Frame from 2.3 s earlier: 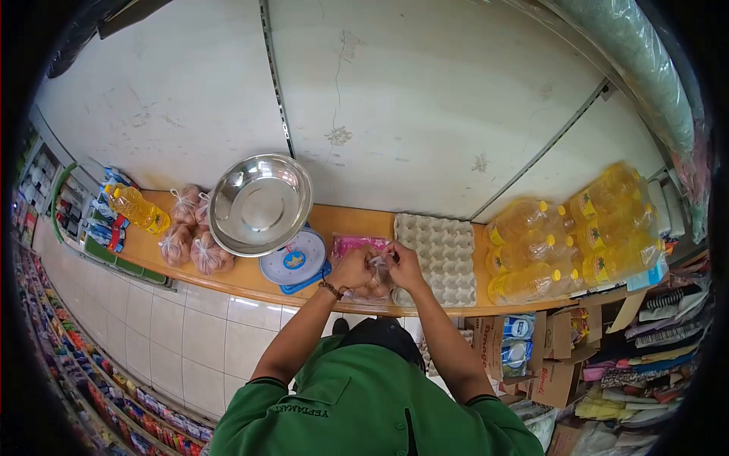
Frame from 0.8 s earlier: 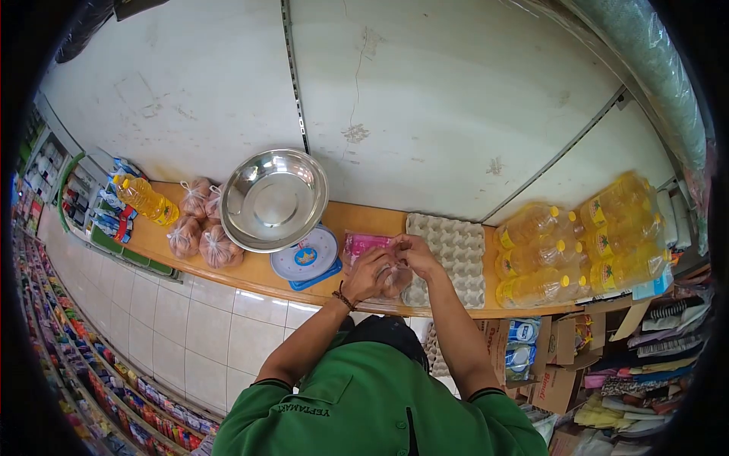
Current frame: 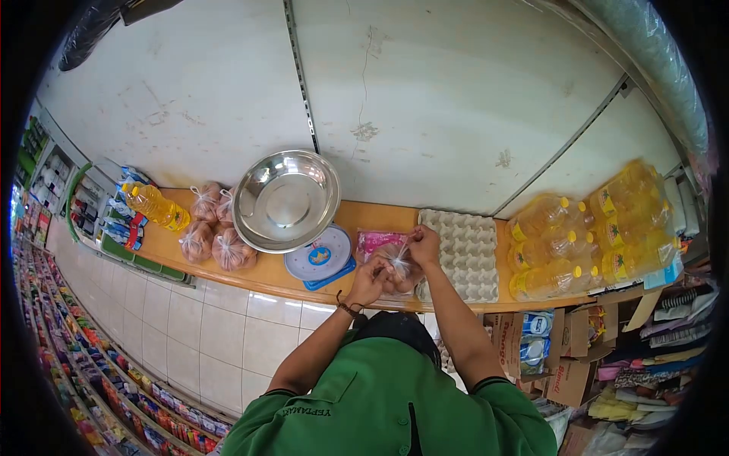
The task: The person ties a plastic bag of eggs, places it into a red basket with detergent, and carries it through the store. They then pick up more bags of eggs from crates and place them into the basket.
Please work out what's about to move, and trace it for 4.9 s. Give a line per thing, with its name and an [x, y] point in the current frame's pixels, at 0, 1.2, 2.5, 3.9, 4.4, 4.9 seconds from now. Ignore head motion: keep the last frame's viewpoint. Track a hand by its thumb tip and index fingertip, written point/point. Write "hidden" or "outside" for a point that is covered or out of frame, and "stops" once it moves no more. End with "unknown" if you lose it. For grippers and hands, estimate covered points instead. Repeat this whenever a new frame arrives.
left hand: [390, 272]/[392, 272] [395, 281]/[388, 273] [393, 265]/[395, 256] stops
right hand: [412, 238]/[411, 234] [415, 241]/[413, 237] [408, 254]/[410, 248] [400, 257]/[401, 259] stops

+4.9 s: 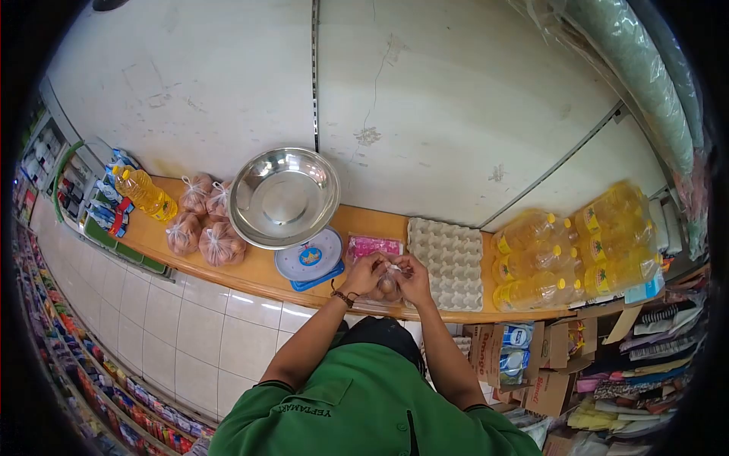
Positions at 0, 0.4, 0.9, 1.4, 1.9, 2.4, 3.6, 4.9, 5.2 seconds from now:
clear plastic bag of eggs: [385, 284] [383, 286] [386, 288] [388, 291] [388, 289] [389, 288] [376, 282] [456, 397] [467, 444]
left hand: [387, 267]/[386, 265] [387, 267]/[386, 266] [390, 268]/[389, 265] [391, 272]/[390, 264] [388, 272]/[388, 264] [388, 272]/[387, 268] [362, 303]/[360, 299] [433, 385]/[431, 383] [463, 436]/[463, 426]
right hand: [395, 265]/[395, 266] [393, 268]/[395, 267] [395, 269]/[397, 267] [394, 269]/[395, 269] [396, 265]/[397, 265] [394, 266]/[395, 264] [395, 266]/[395, 266] [465, 407]/[466, 404] outside

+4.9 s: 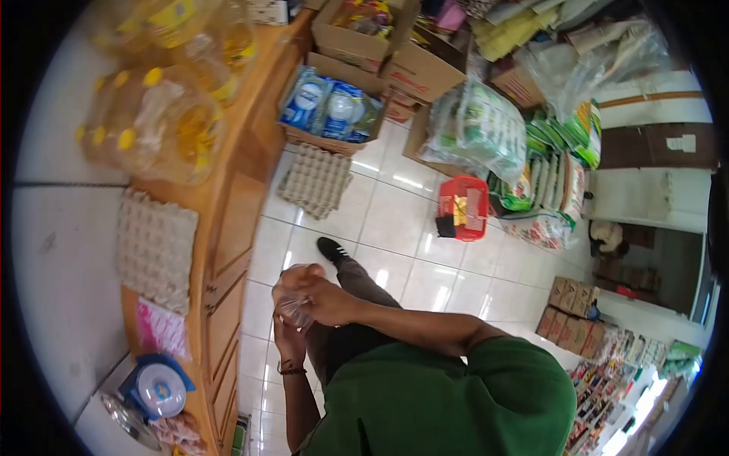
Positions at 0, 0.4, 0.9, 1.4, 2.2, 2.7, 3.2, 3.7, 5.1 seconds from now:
clear plastic bag of eggs: [298, 293] [411, 247] [498, 257] [500, 271] [425, 250] [261, 246] [109, 375] [115, 362] [133, 347]
red plastic shopping basket: [462, 207] [462, 207] [462, 207] [445, 214] [255, 375] [102, 318] [127, 282] [123, 282] [121, 289]
yellow detergent pouch: [460, 218] [460, 218] [460, 218] [449, 215] [269, 391] [88, 333] [108, 288] stops
yellow detergent pouch: [460, 204] [460, 204] [460, 204] [449, 206] [248, 394] [102, 337] [116, 338] stops
black handheld device: [445, 226] [445, 226] [445, 226] [452, 245] [300, 356] [118, 250] [130, 261] stops
left hand: [273, 317]/[280, 301] [396, 247]/[386, 233] [469, 230]/[467, 210] [462, 229]/[458, 231] [302, 454]/[320, 439] [115, 409]/[121, 400] [151, 372]/[140, 378] [156, 375]/[143, 370] [154, 378]/[144, 374]
right hand: [302, 311]/[298, 307] [426, 265]/[425, 264] [503, 272]/[502, 273] [514, 278]/[514, 280] [452, 246]/[449, 244] [296, 234]/[295, 240] [67, 362]/[70, 360] [94, 347]/[99, 345] [110, 334]/[112, 333]

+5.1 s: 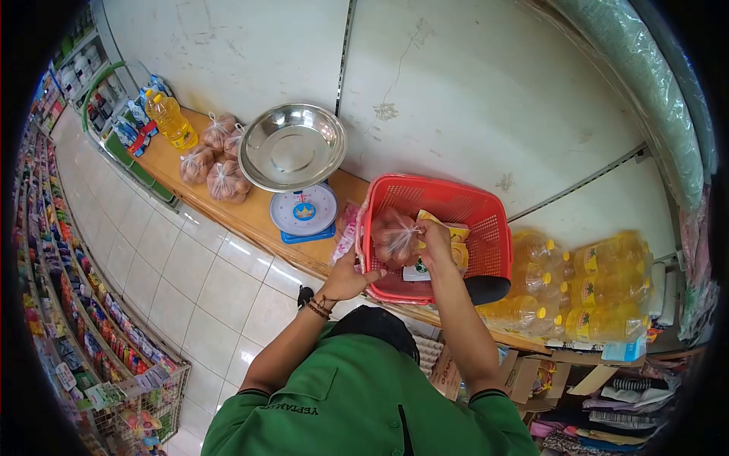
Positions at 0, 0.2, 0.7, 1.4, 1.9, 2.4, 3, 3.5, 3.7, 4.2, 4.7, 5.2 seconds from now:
clear plastic bag of eggs: [229, 180] [229, 180] [229, 180] [229, 180] [229, 180] [227, 180] [204, 209] [341, 240] [431, 239] [442, 244] stops
yellow detergent pouch: [445, 258] [445, 258] [445, 258] [445, 258] [432, 266] [437, 270] stops
left hand: [382, 273]/[371, 242] [382, 273]/[371, 243] [381, 272]/[373, 246] [378, 272]/[367, 244] [382, 273]/[367, 246] [225, 180]/[211, 176] [194, 193]/[196, 194] [316, 214]/[318, 213] [444, 212]/[442, 211] [461, 228]/[456, 224] [436, 217]/[440, 203] [191, 167]/[187, 171]
right hand: [418, 221]/[416, 223] [417, 219]/[412, 220] [423, 230]/[421, 220] [450, 239]/[443, 228] [454, 267]/[447, 228] [432, 226]/[435, 201] [463, 237]/[468, 222] [477, 274]/[484, 262] [487, 304]/[495, 294] [487, 359]/[494, 353] [455, 319]/[461, 310] [415, 269]/[420, 257]

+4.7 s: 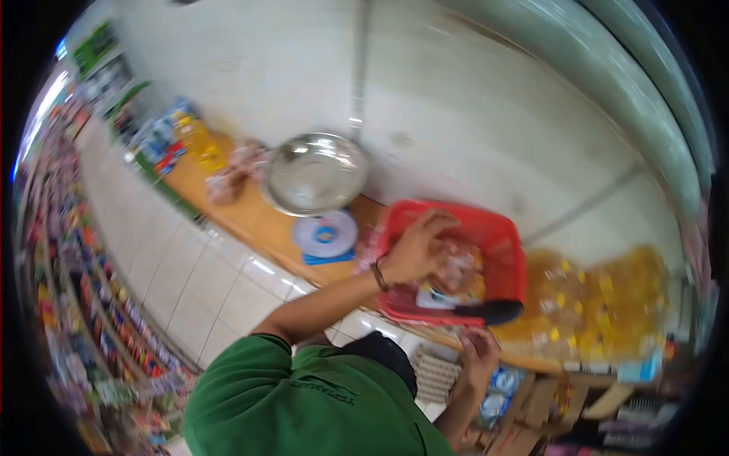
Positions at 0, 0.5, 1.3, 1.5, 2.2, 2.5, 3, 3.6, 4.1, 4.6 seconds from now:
clear plastic bag of eggs: [224, 185] [222, 186] [197, 197] [183, 230] [435, 252] [417, 256] [411, 256] stops
clear plastic bag of eggs: [246, 157] [246, 157] [246, 157] [246, 157] [246, 157] [246, 157] [246, 157] [241, 157] [246, 159] [199, 199]
left hand: [444, 241]/[448, 227] [217, 188]/[213, 191] [180, 174]/[188, 179] [161, 189]/[161, 198] [443, 235]/[436, 247] [429, 233]/[425, 244] [408, 246]/[405, 248] [254, 146]/[252, 147] [256, 153]/[259, 157] [188, 157]/[194, 142]
right hand: [463, 339]/[470, 331] [424, 290]/[429, 279] [433, 300]/[440, 290] [456, 305]/[464, 295] [449, 263]/[467, 243] [429, 258]/[435, 248] [429, 261]/[428, 252] [443, 268]/[452, 256] [448, 287]/[454, 280] [472, 286]/[478, 278]

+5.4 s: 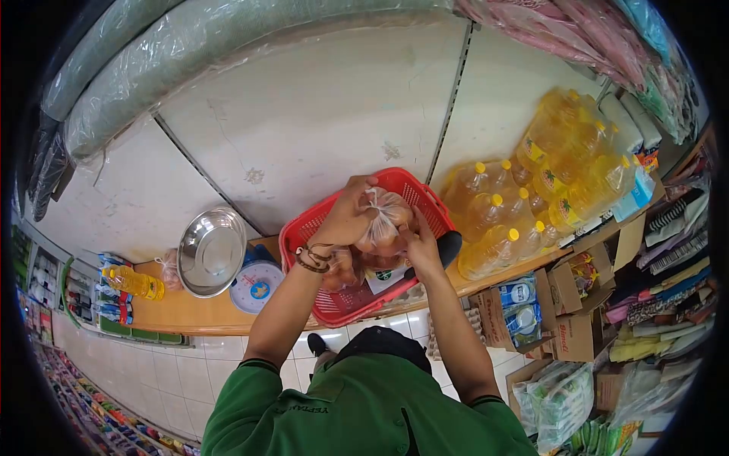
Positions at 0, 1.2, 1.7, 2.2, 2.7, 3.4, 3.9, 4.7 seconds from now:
red plastic shopping basket: [367, 245] [363, 248] [366, 247] [354, 249] [370, 246] [342, 292] [255, 380] [224, 450]
clear plastic bag of eggs: [339, 268] [339, 268] [339, 268] [339, 268] [339, 268] [305, 316] [260, 382] hidden
clear plastic bag of eggs: [382, 222] [378, 228] [378, 228] [378, 228] [378, 228] [333, 286] [298, 330] [239, 443]
yellow detergent pouch: [387, 275] [387, 275] [387, 275] [387, 275] [387, 275] [401, 277] [351, 331] [251, 413]
black handheld device: [447, 249] [447, 249] [447, 249] [426, 266] [419, 280] [396, 330] [312, 400] [239, 445]
left hand: [370, 211]/[376, 184] [292, 264]/[275, 251] [295, 264]/[283, 251] [355, 201]/[388, 189] [357, 200]/[374, 200] [291, 246]/[309, 262] [210, 376]/[234, 393] outside
right hand: [400, 227]/[414, 205] [446, 215]/[452, 202] [448, 220]/[451, 201] [421, 232]/[418, 201] [418, 292]/[425, 286] [392, 333]/[393, 325] [386, 351]/[383, 352] [188, 314]/[191, 314]

